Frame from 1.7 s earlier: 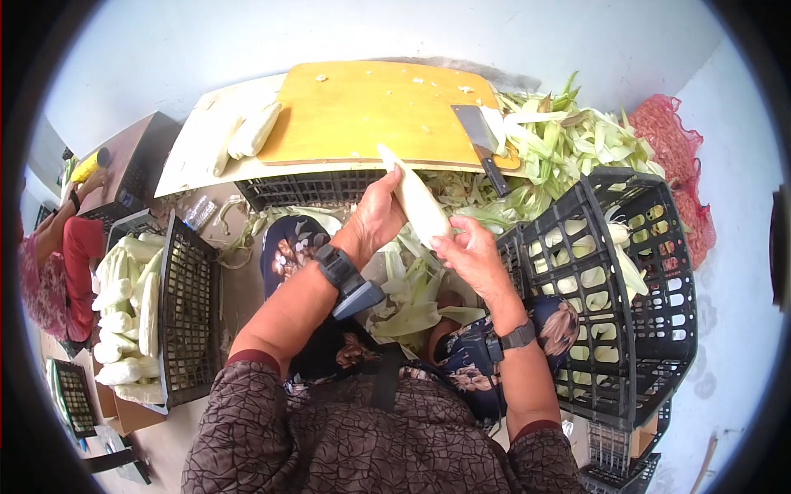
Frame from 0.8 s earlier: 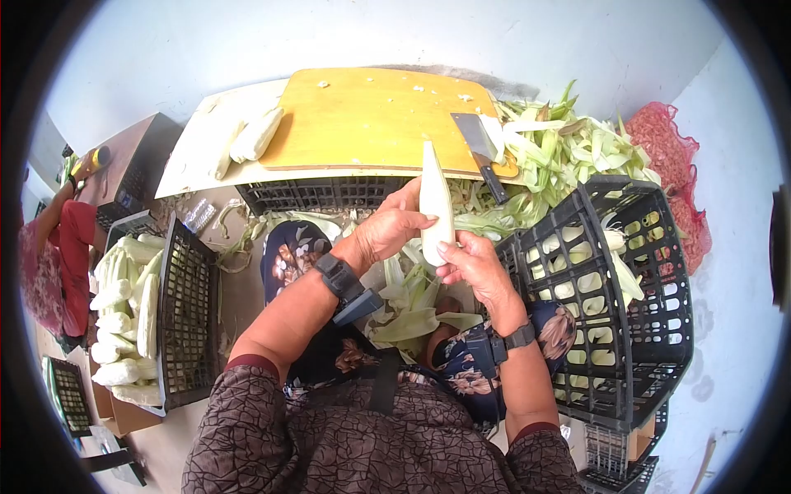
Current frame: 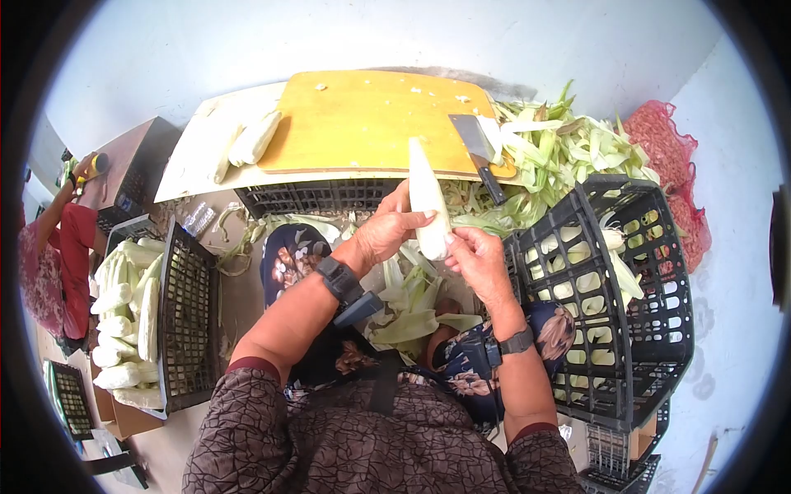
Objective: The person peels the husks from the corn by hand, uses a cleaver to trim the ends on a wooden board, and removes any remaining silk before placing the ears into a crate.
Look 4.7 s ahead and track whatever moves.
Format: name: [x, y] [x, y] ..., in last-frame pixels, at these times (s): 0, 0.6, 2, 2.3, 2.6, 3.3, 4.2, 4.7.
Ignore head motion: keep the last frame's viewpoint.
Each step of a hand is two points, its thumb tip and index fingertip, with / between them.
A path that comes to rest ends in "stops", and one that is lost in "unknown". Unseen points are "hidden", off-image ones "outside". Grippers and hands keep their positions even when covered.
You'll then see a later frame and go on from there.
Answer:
pale ear of corn: [428, 204] [452, 251] [454, 243] [451, 236] [451, 240] [438, 240] [443, 237] [448, 235]
left hand: [435, 213]/[433, 183] [444, 274]/[469, 242] [438, 221]/[455, 239] [437, 214]/[453, 237] [444, 222]/[455, 243] [436, 226]/[440, 243] [438, 216]/[453, 238] [451, 229]/[451, 239]
right hand: [445, 238]/[447, 237] [485, 219]/[481, 203] [524, 205]/[503, 204] [505, 208]/[492, 210] [494, 213]/[481, 212] [456, 231]/[458, 236] [485, 202]/[466, 208] [477, 198]/[469, 208]

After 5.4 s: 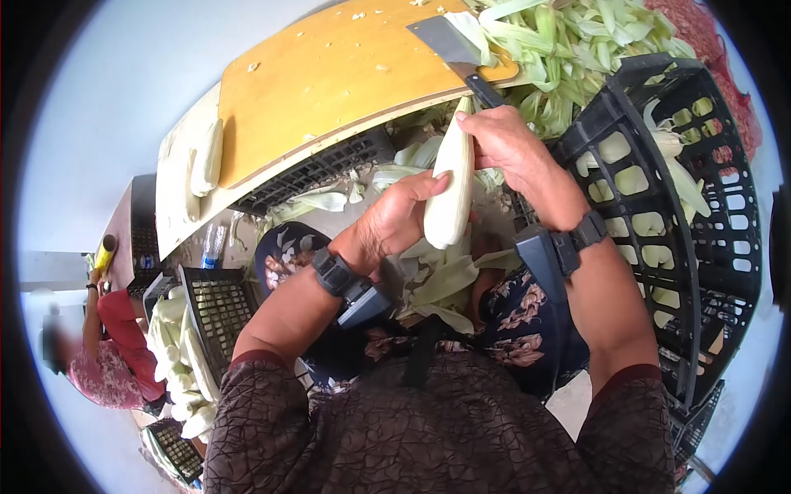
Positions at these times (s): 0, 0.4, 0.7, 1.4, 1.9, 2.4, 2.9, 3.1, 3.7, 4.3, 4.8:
pale ear of corn: [451, 183] [440, 170] [448, 172] [453, 158] [324, 150] [333, 143] [351, 145] [343, 149] [333, 170] [337, 168] [319, 154]
black-handled steel cleaver: [447, 47] [447, 47] [447, 47] [447, 47] [449, 46] [462, 47] [464, 36] outside outside [585, 7] [376, 197]
left hand: [447, 172]/[467, 176] [421, 137]/[467, 154] [409, 135]/[467, 156] [441, 205]/[408, 137] [318, 158]/[325, 108] [333, 144]/[337, 104] [355, 138]/[359, 106] [353, 143]/[344, 107] [348, 173]/[339, 132] [370, 184]/[347, 141] [343, 205]/[332, 147]
right hand: [458, 116]/[453, 133] [436, 118]/[436, 142] [438, 120]/[437, 141] [469, 115]/[449, 125] [441, 113]/[459, 110] [472, 105]/[488, 94] [452, 84]/[464, 91] [447, 26]/[451, 36] [449, 124]/[438, 112] [484, 107]/[484, 107] [414, 200]/[406, 158]

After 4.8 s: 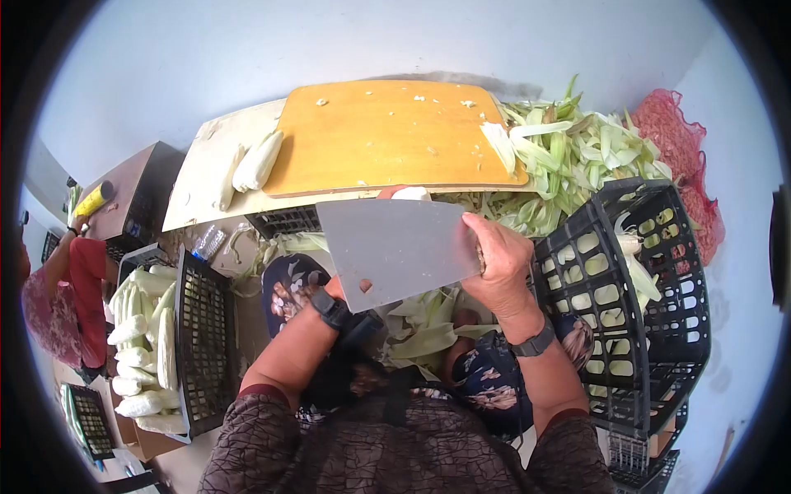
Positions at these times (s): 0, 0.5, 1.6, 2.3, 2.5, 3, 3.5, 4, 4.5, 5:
pale ear of corn: [412, 195] [412, 207] [410, 219] [419, 224] [413, 203] [415, 214] [414, 221] [413, 227] [407, 233] [416, 216]
black-handled steel cleaver: [402, 249] [387, 272] [389, 295] [466, 193] [400, 269] [377, 286] [377, 301] [499, 166] [437, 205] [378, 281]
left hand: [420, 235]/[418, 194] [434, 250]/[421, 211] [436, 240]/[433, 205] [434, 252]/[424, 203] [391, 284]/[389, 239] [431, 253]/[421, 213] [435, 249]/[423, 213] [427, 251]/[429, 214] [432, 259]/[429, 219] [441, 238]/[440, 207]
right hand: [460, 248]/[471, 217] [448, 256]/[463, 224] [449, 257]/[460, 226] [497, 224]/[509, 204] [457, 253]/[485, 220] [441, 265]/[461, 234] [440, 271]/[456, 241] [506, 207]/[515, 202] [479, 236]/[495, 218] [442, 271]/[462, 241]

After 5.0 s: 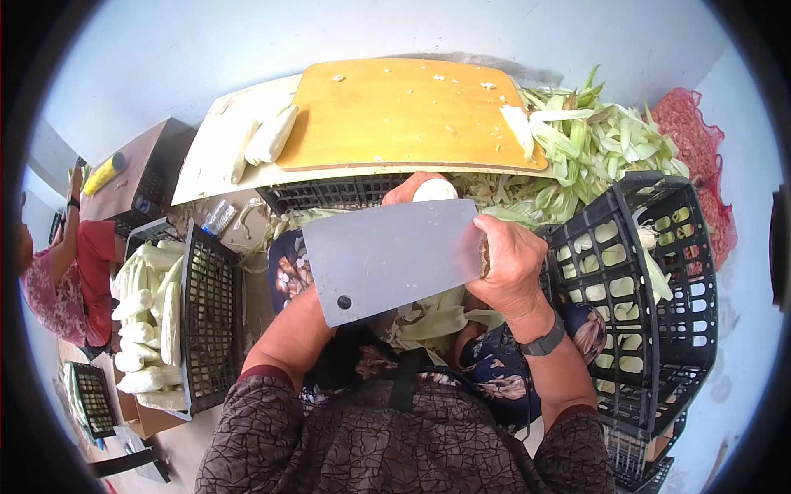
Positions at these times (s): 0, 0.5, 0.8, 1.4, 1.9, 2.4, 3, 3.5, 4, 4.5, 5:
pale ear of corn: [435, 191] [432, 198] [448, 248] [403, 196] [398, 179] [400, 176] [431, 181] [484, 223] [495, 210] [483, 228] [477, 233]
black-handled steel cleaver: [393, 257] [391, 270] [461, 163] [491, 147] [480, 139] [481, 134] [483, 126] stops
left hand: [461, 215]/[461, 184] [448, 221]/[445, 190] [454, 283]/[464, 235] [407, 188]/[408, 166] [392, 160]/[391, 148] [379, 151]/[378, 144] [409, 165]/[399, 147] [456, 214]/[473, 219] [475, 249]/[481, 209] [464, 266]/[472, 228] [458, 271]/[466, 232]
right hand: [459, 250]/[483, 220] [455, 251]/[479, 223] [507, 205]/[515, 204] [497, 200]/[503, 188] [481, 174]/[491, 161] [497, 197]/[514, 190] [495, 205]/[484, 210] [537, 205]/[536, 188] [526, 205]/[518, 205] [511, 222]/[505, 228] [506, 226]/[500, 234]

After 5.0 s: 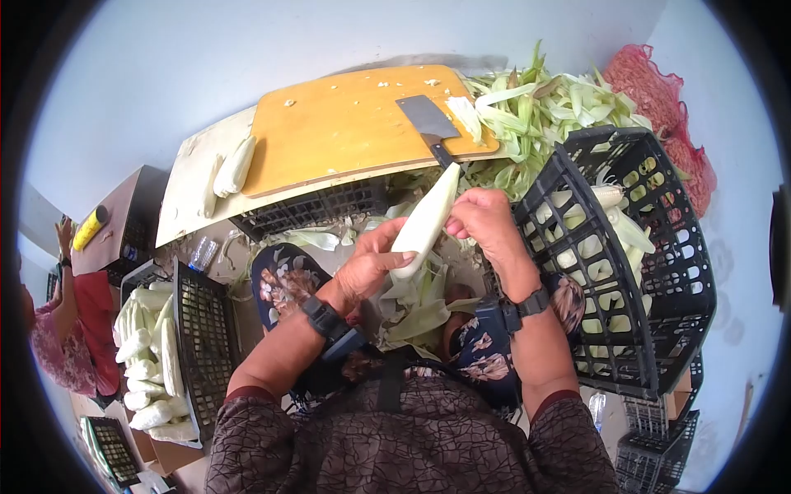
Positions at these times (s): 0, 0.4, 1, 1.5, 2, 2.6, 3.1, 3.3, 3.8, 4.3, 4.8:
pale ear of corn: [426, 221] [424, 223] [427, 216] [420, 218] [428, 223] [411, 240] [407, 241] [406, 245] [405, 246] [403, 241] [439, 210]
pale corn husk leaf: hidden hidden hidden hidden hidden hidden [392, 222] [389, 225] [389, 229] [389, 231] [385, 246]
left hand: [414, 260]/[418, 223] [414, 242]/[425, 225] [435, 250]/[427, 220] [416, 233]/[426, 221] [418, 232]/[425, 223] [407, 216]/[408, 211] [391, 209]/[400, 214] [387, 208]/[396, 215] [386, 211]/[396, 209] [378, 205]/[386, 205] [374, 214]/[372, 227]
right hand: [453, 209]/[449, 217] [456, 204]/[450, 208] [449, 205]/[442, 214] [453, 192]/[456, 195] [425, 222]/[424, 217] [406, 251]/[425, 238] [404, 255]/[423, 240] [402, 258]/[418, 242] [404, 261]/[413, 244] [399, 244]/[404, 232] [443, 199]/[442, 193]

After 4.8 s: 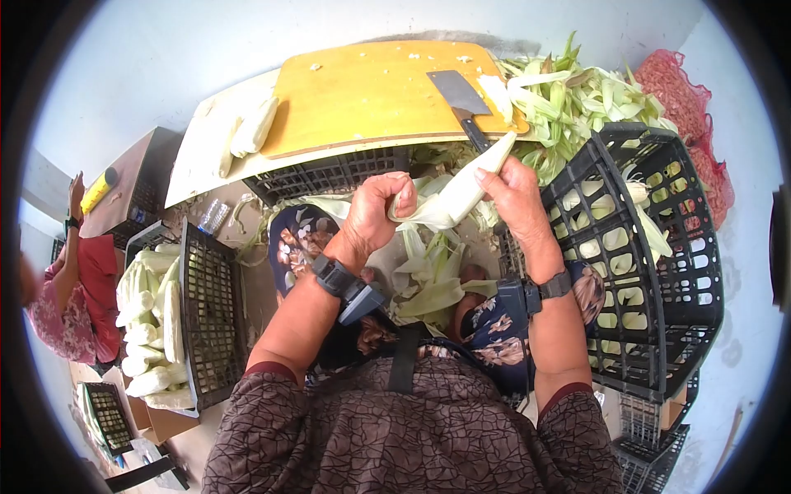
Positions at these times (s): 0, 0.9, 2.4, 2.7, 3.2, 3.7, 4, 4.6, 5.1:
pale ear of corn: [471, 184] [472, 192] [467, 175] [467, 171] [460, 176] [448, 176] [448, 180] [450, 184] [462, 203]
left hand: [405, 181]/[402, 195] [447, 213]/[458, 206] [461, 196]/[464, 171] [455, 172]/[480, 168] [454, 185]/[468, 172] [433, 169]/[459, 170] [425, 166]/[460, 176] [442, 179]/[459, 178] [448, 192]/[470, 192]
right hand: [477, 173]/[475, 167] [486, 173]/[476, 163] [486, 167]/[483, 169] [488, 170]/[485, 171] [484, 177]/[481, 181] [477, 173]/[475, 181] [470, 179]/[468, 188] [472, 188]/[468, 192] [497, 154]/[485, 151]

